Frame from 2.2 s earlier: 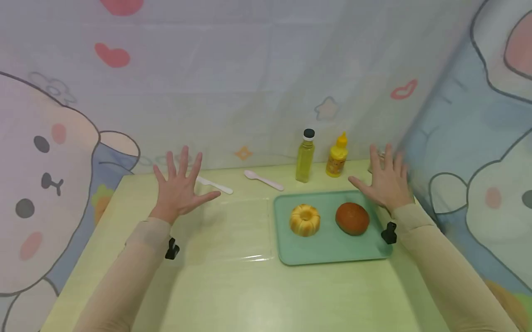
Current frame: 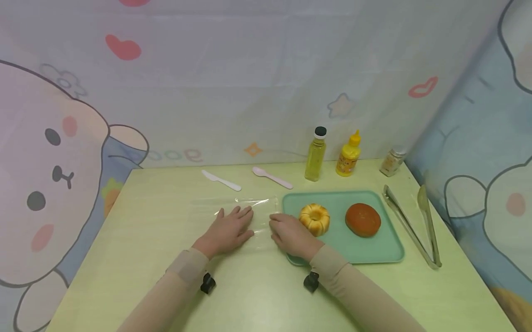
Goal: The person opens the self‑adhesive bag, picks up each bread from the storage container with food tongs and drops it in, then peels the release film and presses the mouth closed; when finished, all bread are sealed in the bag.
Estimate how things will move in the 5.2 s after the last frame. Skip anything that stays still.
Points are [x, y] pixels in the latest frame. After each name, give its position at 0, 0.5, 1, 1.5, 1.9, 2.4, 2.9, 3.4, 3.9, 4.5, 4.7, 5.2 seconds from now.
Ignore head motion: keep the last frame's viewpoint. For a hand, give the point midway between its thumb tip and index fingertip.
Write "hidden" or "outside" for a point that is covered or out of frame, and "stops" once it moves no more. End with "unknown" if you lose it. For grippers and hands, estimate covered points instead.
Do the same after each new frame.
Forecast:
left hand: [253, 218] [250, 216] [246, 213] stops
right hand: [269, 227] [267, 227] [263, 232] [259, 232] [259, 232] [261, 227] [286, 212] [347, 203] [406, 210] [409, 222] [410, 228] [417, 219]

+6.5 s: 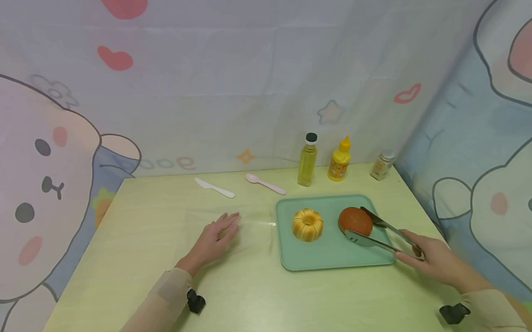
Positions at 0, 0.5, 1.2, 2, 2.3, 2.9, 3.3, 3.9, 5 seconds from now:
round brown bun: [355, 223] [355, 217] [313, 202] [269, 220] [264, 225] [254, 227] [249, 228] [248, 225] [240, 233]
metal food tongs: [387, 238] [387, 230] [345, 213] [300, 220] [293, 222] [283, 223] [277, 222] [276, 218] [268, 226]
right hand: [386, 237] [387, 233] [348, 220] [305, 220] [298, 220] [287, 220] [281, 220] [280, 218] [275, 225]

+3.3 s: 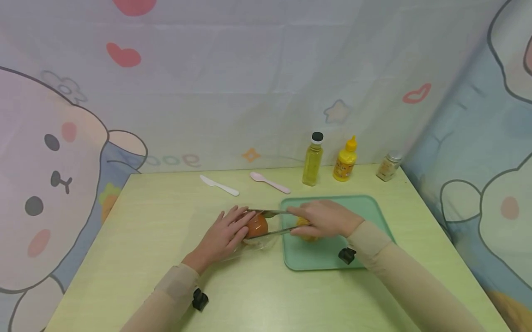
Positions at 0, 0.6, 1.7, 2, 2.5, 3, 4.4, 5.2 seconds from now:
round brown bun: [253, 227] [252, 223] [244, 231] [241, 232] [238, 233] hidden [228, 239] [228, 239]
metal food tongs: [282, 221] [281, 217] [272, 225] [269, 226] [264, 227] [261, 229] [289, 219] [333, 217]
right hand: [286, 219] [284, 218] [279, 224] [275, 224] [271, 227] [265, 229] [292, 218] [336, 218]

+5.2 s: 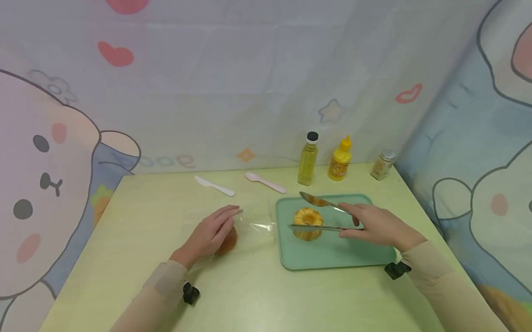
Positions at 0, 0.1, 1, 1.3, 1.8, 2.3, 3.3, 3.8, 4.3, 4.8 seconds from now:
yellow fluted ring bread: [308, 223] [308, 223] [309, 224] [306, 219] [284, 210] [265, 222] [253, 228] [251, 230] stops
metal food tongs: [328, 216] [332, 218] [336, 228] [335, 222] [314, 213] [297, 222] [277, 224] [277, 227] [288, 227] [309, 220]
right hand: [331, 217] [334, 218] [341, 227] [340, 223] [321, 215] [303, 220] [285, 222] [284, 225] [292, 223] [313, 218]

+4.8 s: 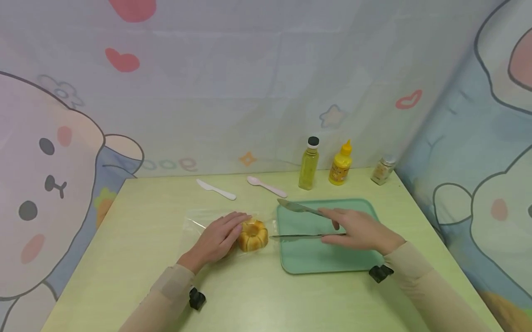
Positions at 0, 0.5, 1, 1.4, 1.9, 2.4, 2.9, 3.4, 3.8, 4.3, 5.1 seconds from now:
metal food tongs: [310, 223] [347, 210] [381, 211] [400, 218] [405, 226] stops
left hand: [246, 219] [246, 219] [246, 220] [246, 219] [246, 219] [245, 219] [245, 219] [247, 221] [252, 216] [264, 209] [271, 211]
right hand: [314, 222] [345, 211] [380, 211] [395, 215] [399, 219] [397, 223] [396, 222] [348, 218] [305, 235] [277, 250] [259, 249]

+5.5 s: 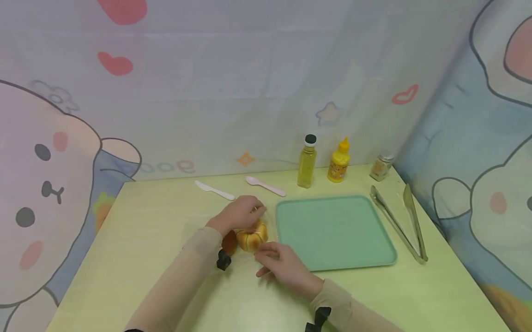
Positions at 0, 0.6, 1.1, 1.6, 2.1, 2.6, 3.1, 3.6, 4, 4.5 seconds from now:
clear plastic bag: [234, 239] [245, 228] [252, 229] [251, 222] [250, 213] [249, 212] [241, 215] [242, 219] stops
round brown bun: [227, 243] [235, 244] [251, 244] [254, 238] [257, 225] [256, 225] [247, 236] stops
yellow fluted ring bread: [252, 236] [254, 216] [253, 214] [248, 215] [245, 207] [242, 207] [235, 213] [235, 220] stops
left hand: [262, 209] [243, 194] [233, 193] [223, 189] [218, 186] [214, 183] [209, 180] [207, 189] [208, 186] [214, 181]
right hand: [256, 245] [266, 220] [273, 203] [275, 193] [273, 184] [271, 182] [274, 175] [270, 187] [264, 187] [262, 186]

